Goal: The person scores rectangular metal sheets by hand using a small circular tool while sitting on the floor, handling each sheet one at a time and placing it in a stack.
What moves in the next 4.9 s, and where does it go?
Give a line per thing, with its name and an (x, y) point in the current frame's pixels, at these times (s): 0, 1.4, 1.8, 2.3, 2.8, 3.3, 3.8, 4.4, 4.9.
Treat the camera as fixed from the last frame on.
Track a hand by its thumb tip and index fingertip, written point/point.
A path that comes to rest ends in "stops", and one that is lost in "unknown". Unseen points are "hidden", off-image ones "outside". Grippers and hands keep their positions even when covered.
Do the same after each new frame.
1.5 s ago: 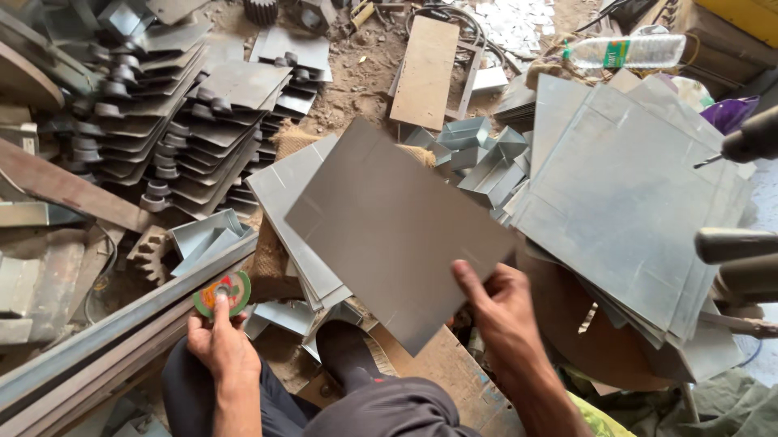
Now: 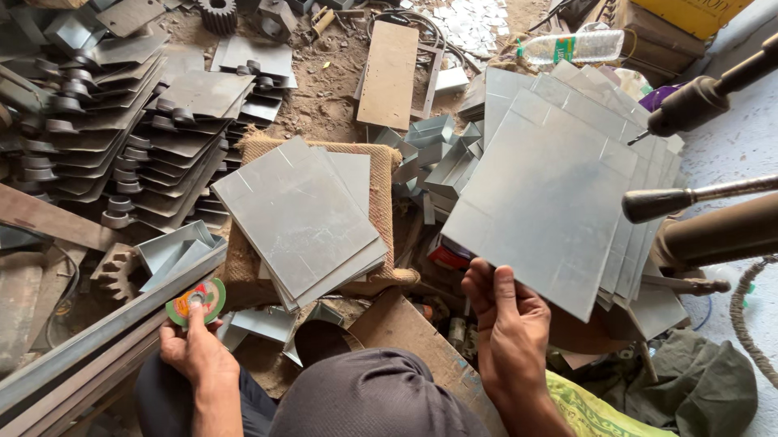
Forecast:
green and orange cutting disc: (196, 301) (191, 305) (193, 303) (206, 318) (226, 311) (231, 304) (205, 309) (214, 303) (228, 284)
rectangular metal sheet: (541, 200) (557, 177) (552, 176) (483, 182) hidden hidden hidden hidden hidden
rectangular metal sheet: (295, 216) (295, 216) (295, 216) (295, 216) (270, 236) (266, 239) (321, 219) (311, 246) (309, 239)
left hand: (194, 303)/(185, 304) (187, 304)/(180, 307) (189, 305)/(181, 304) (199, 319)/(195, 319) (216, 314)/(221, 305) (221, 308)/(228, 301) (190, 312)/(205, 300) (202, 307)/(214, 299) (225, 285)/(210, 281)
right hand: (504, 273)/(482, 269) (515, 244)/(546, 208) (521, 236)/(557, 201) (456, 285)/(464, 245) (318, 278)/(338, 225) (302, 344)/(316, 262) (374, 273)/(382, 269) (357, 291)/(360, 309) (359, 292)/(370, 316)

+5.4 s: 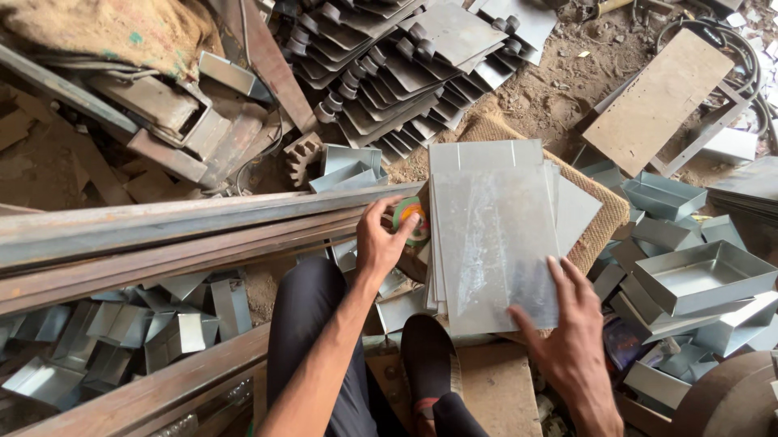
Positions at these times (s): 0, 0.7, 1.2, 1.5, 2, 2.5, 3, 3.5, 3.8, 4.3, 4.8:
green and orange cutting disc: (411, 218) (400, 220) (398, 228) stops
rectangular metal sheet: (496, 249) (487, 230) (492, 209) (591, 212) (523, 283) (513, 257) (562, 259) (522, 244) (522, 244) (471, 304) (535, 281)
rectangular metal sheet: (486, 155) (488, 186) (489, 210) (592, 212) (521, 274) (507, 258) (440, 259) (383, 234) (402, 237) (403, 220) (375, 234)
left hand: (417, 214)/(399, 197) (449, 235)/(434, 220) (460, 197)/(474, 192) (355, 186)/(379, 178) (414, 287)/(417, 279) (454, 246)/(473, 238) (432, 273)/(428, 258) (349, 250)/(360, 242) (369, 258)/(381, 254) (367, 237)/(388, 229) (332, 240)/(348, 223)
right hand: (514, 313)/(557, 262) (475, 288)/(522, 240) (481, 309)/(531, 263) (615, 285)/(675, 304) (569, 339)/(567, 318) (539, 345)/(557, 315) (606, 321)/(608, 316) (509, 324)/(530, 298) (429, 367)/(466, 281) (524, 356)/(518, 316) (538, 348)/(528, 357)

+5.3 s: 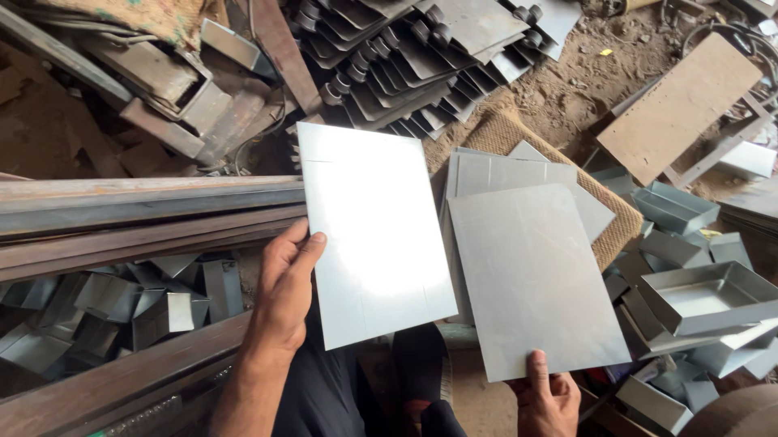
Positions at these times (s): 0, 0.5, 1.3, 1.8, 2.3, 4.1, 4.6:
rectangular metal sheet: (537, 282) (523, 271) (431, 262) hidden hidden hidden hidden
rectangular metal sheet: (377, 233) (374, 233) (512, 228) (515, 254) (499, 235) (390, 241) (352, 210)
rectangular metal sheet: hidden hidden hidden hidden hidden (523, 215) (497, 244)
left hand: (321, 232)/(343, 220) (316, 236)/(339, 228) (437, 319)/(441, 324) (455, 351)/(460, 340) (455, 326)/(455, 330) (347, 259)/(371, 257) (302, 240)/(328, 230)
right hand: (538, 352)/(525, 348) (519, 343)/(495, 359) (524, 301)/(537, 286) (551, 331)/(527, 353) (561, 344)/(544, 351) (497, 301)/(544, 274) (447, 341)/(488, 288)

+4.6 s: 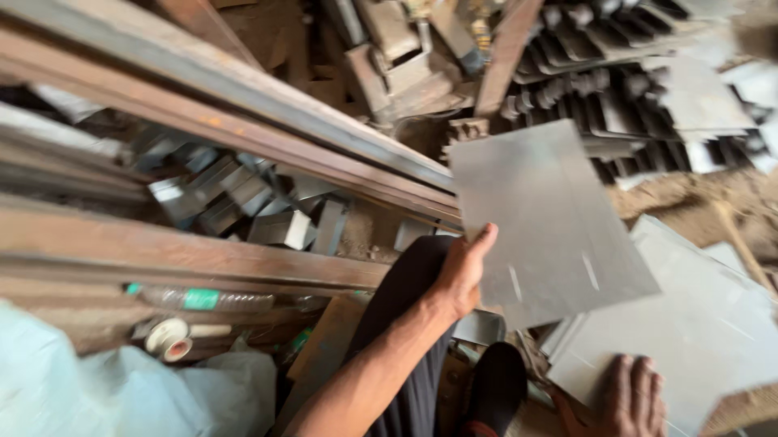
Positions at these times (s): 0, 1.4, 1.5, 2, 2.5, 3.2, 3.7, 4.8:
rectangular metal sheet: (550, 225) (533, 243) (532, 243) (579, 248) outside outside (754, 365) outside
rectangular metal sheet: (669, 328) (608, 309) (598, 306) (592, 302) outside outside (725, 362) outside
left hand: (492, 228)/(508, 230) (507, 247)/(502, 275) (504, 247)/(498, 277) (526, 264)/(533, 265) (636, 311)/(632, 319) (676, 346)/(697, 315) (642, 319)/(642, 300) outside
right hand: (557, 388)/(633, 363) (573, 372)/(571, 336) (564, 376)/(558, 339) (603, 368)/(688, 325) (766, 400)/(777, 392) (743, 396)/outside (689, 382)/(717, 407) outside

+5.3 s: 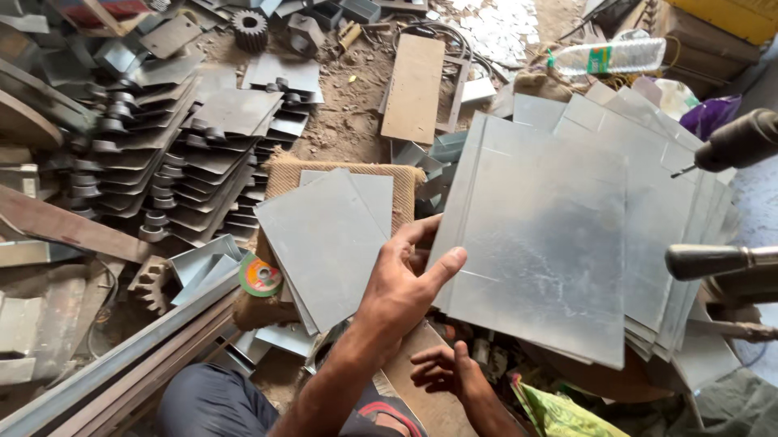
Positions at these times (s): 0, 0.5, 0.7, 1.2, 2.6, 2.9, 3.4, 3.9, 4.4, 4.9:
green and orange cutting disc: (260, 274) (260, 274) (260, 274) (260, 274) (260, 274) (260, 274) (260, 274) (272, 309) (256, 302) (248, 323)
rectangular metal sheet: (543, 240) (570, 246) stops
rectangular metal sheet: (326, 245) (326, 245) (326, 245) (326, 245) (326, 245) (326, 245) (326, 245) (326, 245) (326, 245) (317, 262)
left hand: (463, 251)/(454, 220) (490, 294)/(456, 231) (424, 283)/(416, 248) (292, 323)/(289, 310) (272, 337)/(269, 326) (268, 340)/(263, 329) (272, 351)/(269, 342) (270, 321)/(251, 327) (248, 321)/(241, 325) (233, 342)/(239, 335)
right hand: (463, 341)/(416, 364) (435, 372)/(416, 377) (432, 420)/(430, 399) (435, 345)/(427, 293) (442, 288)/(440, 232) (432, 281)/(443, 206) (420, 315)/(419, 244) (324, 371)/(308, 314) (317, 379)/(313, 313) (356, 319)/(364, 269)

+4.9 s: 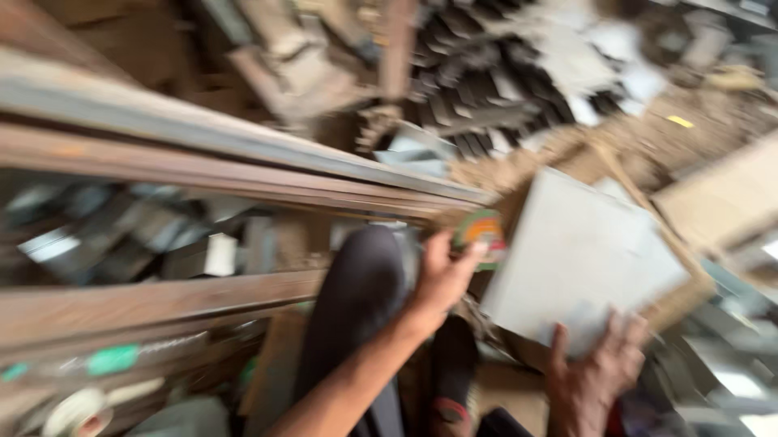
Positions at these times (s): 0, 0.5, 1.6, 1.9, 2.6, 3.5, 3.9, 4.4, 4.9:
green and orange cutting disc: (481, 237) (487, 257) (510, 276) (563, 282) (567, 285) (584, 290) (721, 342) outside (580, 295)
small metal template piece: hidden hidden hidden (497, 271) (484, 269) (505, 277) (629, 315) (706, 370) (466, 266)
rectangular metal sheet: (571, 259) (575, 257) (569, 235) (569, 235) (569, 235) (569, 235) (648, 225) (676, 245) (566, 237)
left hand: (481, 244)/(482, 241) (491, 258)/(474, 238) (516, 280)/(510, 275) (507, 277)/(502, 271) (486, 275)/(482, 262) (501, 281)/(499, 276) (621, 316)/(613, 319) (701, 374)/(692, 369) (462, 262)/(458, 272)
right hand: (552, 331)/(607, 312) (535, 332)/(605, 300) (514, 320)/(536, 293) (573, 311)/(575, 305) (581, 313)/(579, 324) (599, 310)/(599, 320) (711, 344)/(688, 338) (734, 342)/(707, 329) (612, 310)/(605, 291)

